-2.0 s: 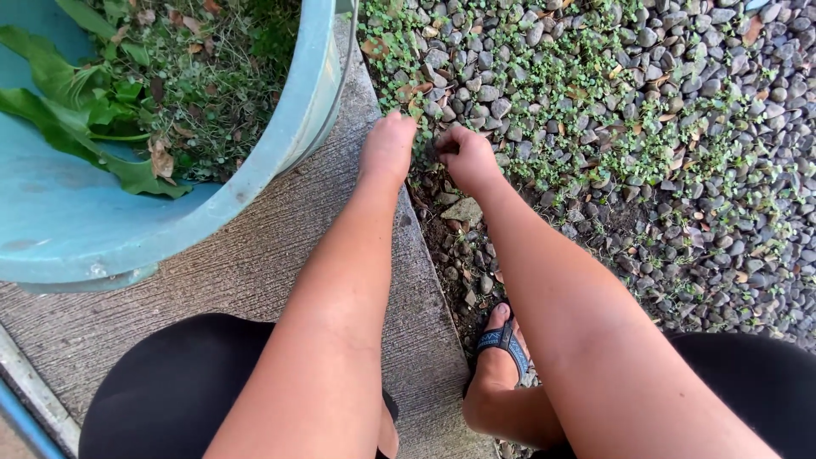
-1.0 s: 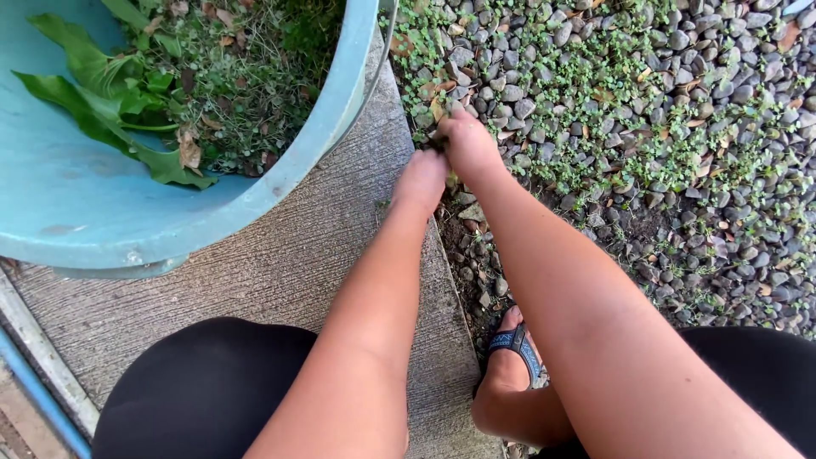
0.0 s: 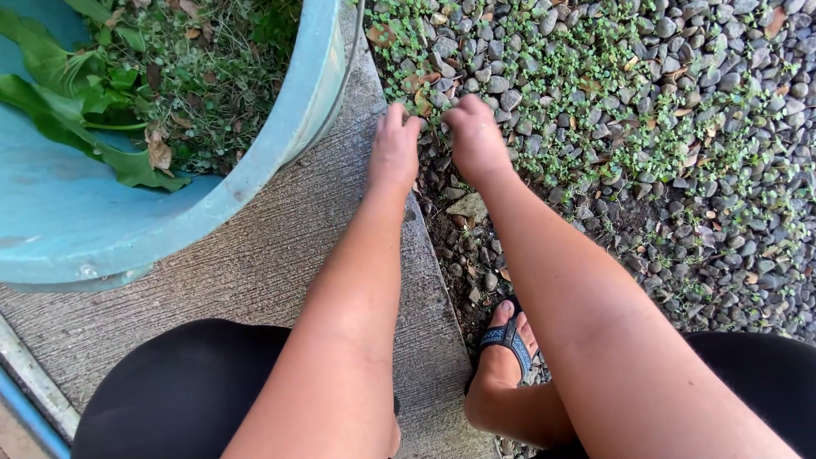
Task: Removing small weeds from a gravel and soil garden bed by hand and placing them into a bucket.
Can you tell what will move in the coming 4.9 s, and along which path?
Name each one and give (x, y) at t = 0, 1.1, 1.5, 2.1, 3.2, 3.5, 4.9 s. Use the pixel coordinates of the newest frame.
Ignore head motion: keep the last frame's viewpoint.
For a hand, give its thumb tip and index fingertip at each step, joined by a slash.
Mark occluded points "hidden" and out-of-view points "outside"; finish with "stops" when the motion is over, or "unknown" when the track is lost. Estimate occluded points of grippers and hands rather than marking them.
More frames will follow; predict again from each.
handful of small green weeds: hidden hidden (394, 107) hidden hidden (449, 138) hidden
clump of weeds with roots: hidden (453, 140) (433, 127) (455, 142) (494, 160) (490, 158) hidden
left hand: (411, 137)/(419, 127) (410, 160)/(413, 153) (399, 110)/(393, 103) (425, 169)/(430, 158) (458, 169)/(460, 165) (448, 149)/(444, 135) (405, 134)/(410, 127)
right hand: (462, 130)/(449, 119) (448, 151)/(450, 142) (427, 139)/(437, 121) (456, 155)/(451, 137) (496, 168)/(491, 162) (491, 166)/(488, 161) (447, 131)/(441, 124)

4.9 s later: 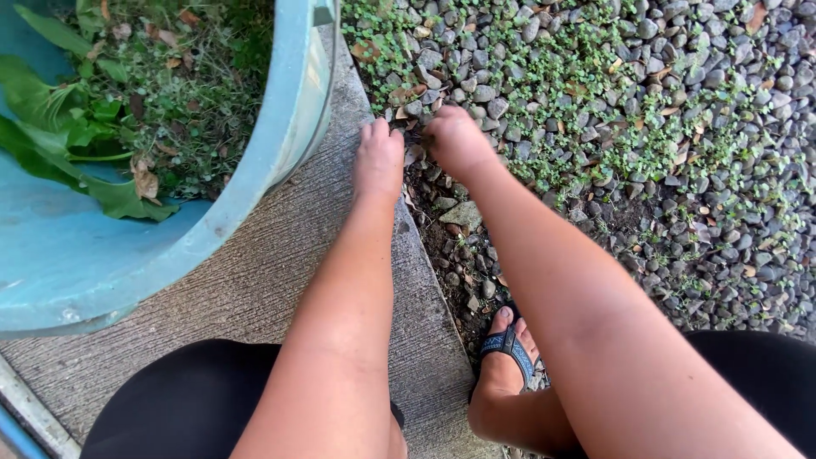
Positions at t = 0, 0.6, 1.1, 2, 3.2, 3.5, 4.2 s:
handful of small green weeds: hidden (465, 153) (459, 150) (449, 144) (450, 161) (426, 136) hidden
clump of weeds with roots: hidden (496, 170) (526, 159) (524, 152) (529, 153) (517, 127) (436, 120)
left hand: (393, 148)/(397, 140) (452, 152)/(460, 151) (478, 178)/(479, 176) (450, 155)/(450, 138) (444, 161)/(447, 158) (434, 143)/(429, 137) (413, 147)/(418, 141)
right hand: (434, 142)/(428, 136) (496, 174)/(497, 159) (525, 157)/(526, 148) (520, 152)/(522, 149) (529, 155)/(529, 152) (514, 134)/(517, 121) (442, 124)/(438, 116)

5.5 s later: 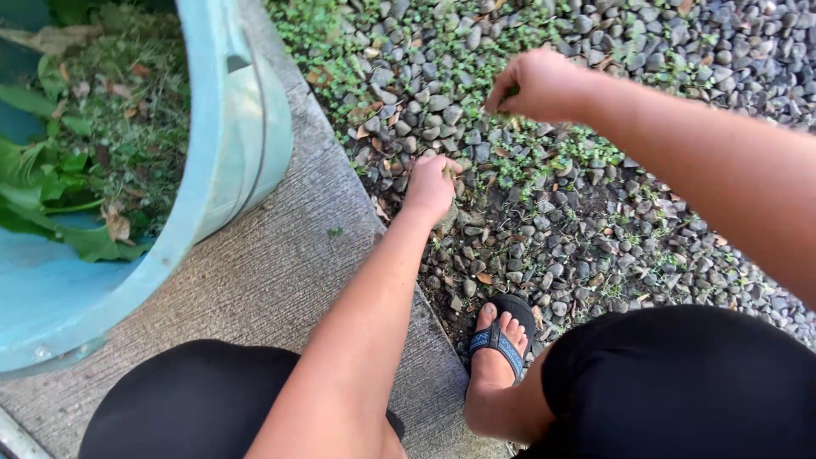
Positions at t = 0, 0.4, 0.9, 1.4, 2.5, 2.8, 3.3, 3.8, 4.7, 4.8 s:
handful of small green weeds: (449, 172) (454, 197) hidden hidden (442, 212) (441, 211) stops
clump of weeds with roots: (509, 93) (518, 166) (513, 169) hidden (496, 163) hidden hidden hidden hidden hidden
left hand: (446, 174)/(455, 169) (454, 200)/(461, 191) (471, 194)/(484, 185) (482, 203)/(485, 190) (438, 214)/(445, 210) (437, 214)/(444, 209) (435, 214)/(445, 209) (435, 210)/(443, 208) stops
right hand: (501, 113)/(492, 113) (516, 170)/(506, 167) (519, 173)/(512, 167) (524, 188)/(507, 180) (507, 165)/(500, 160) (499, 159)/(494, 150) (520, 187)/(510, 179) (530, 175)/(520, 162) (497, 195)/(484, 184) (499, 191)/(486, 183)

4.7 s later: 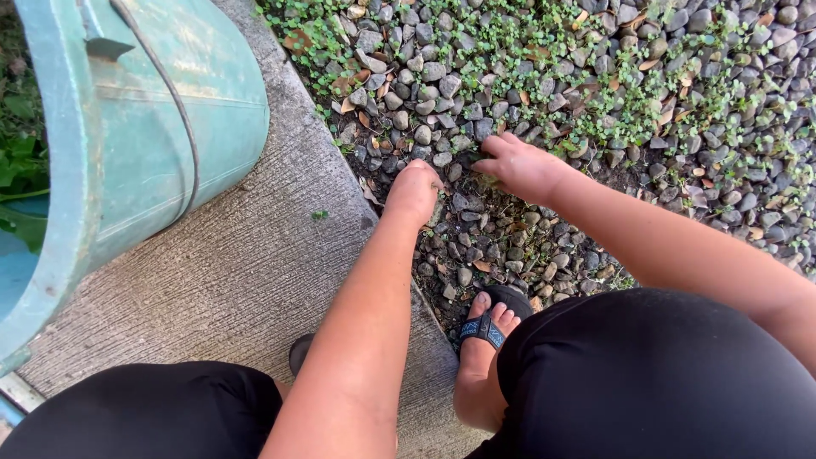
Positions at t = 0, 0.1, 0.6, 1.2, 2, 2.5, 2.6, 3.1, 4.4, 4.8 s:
handful of small green weeds: (436, 187) (438, 188) (433, 181) (458, 107) outside outside outside outside hidden hidden
clump of weeds with roots: hidden hidden (493, 171) (482, 87) outside outside outside hidden hidden hidden
left hand: (432, 191)/(441, 190) (434, 190)/(442, 189) (437, 186)/(445, 183) (441, 76)/(453, 65) outside outside outside outside outside (344, 164)/(325, 104)
right hand: (497, 179)/(483, 166) (500, 174)/(486, 165) (496, 175)/(488, 170) (473, 97)/(465, 78) outside outside outside outside outside (394, 100)/(394, 95)

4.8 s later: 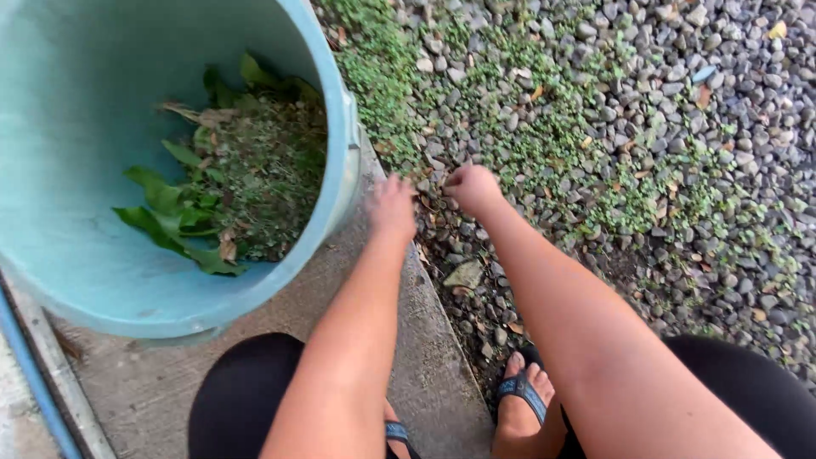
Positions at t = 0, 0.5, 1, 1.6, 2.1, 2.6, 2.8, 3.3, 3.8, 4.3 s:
small bunch of green weeds: hidden hidden hidden hidden hidden (515, 184) (531, 187) (568, 204) (577, 227) (552, 215)
left hand: (414, 227)/(404, 185) (426, 256)/(391, 198) (494, 248)/(482, 176) (500, 241)/(470, 163) (495, 239)/(468, 161) (494, 237)/(466, 160) (496, 237)/(467, 160) (498, 237)/(469, 160) (500, 240)/(498, 162) (518, 243)/(522, 169)
right hand: (449, 185)/(449, 182) (473, 240)/(466, 212) (520, 281)/(523, 240) (516, 214)/(515, 201) (524, 175)/(521, 171) (513, 185)/(509, 179) (525, 187)/(523, 183) (560, 203)/(559, 199) (566, 227)/(568, 223) (545, 213)/(547, 207)

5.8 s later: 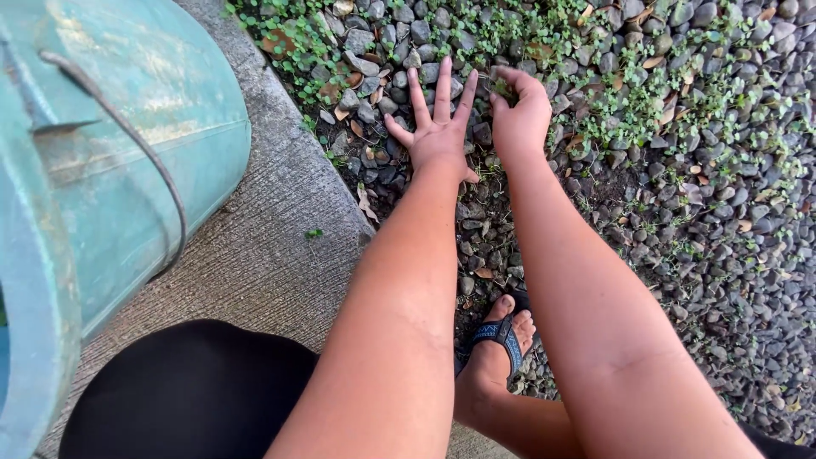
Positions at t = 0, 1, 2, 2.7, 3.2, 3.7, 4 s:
small bunch of green weeds: (504, 91) (479, 66) (506, 82) (462, 34) (489, 66) (468, 63) (450, 46)
left hand: (474, 183)/(476, 71) (445, 181)/(411, 64) stops
right hand: (493, 95)/(499, 76) (483, 69)/(477, 61) (499, 85)/(505, 79) (467, 50)/(462, 22) (491, 68)/(483, 64) (477, 62)/(470, 57) (446, 70)/(450, 47)

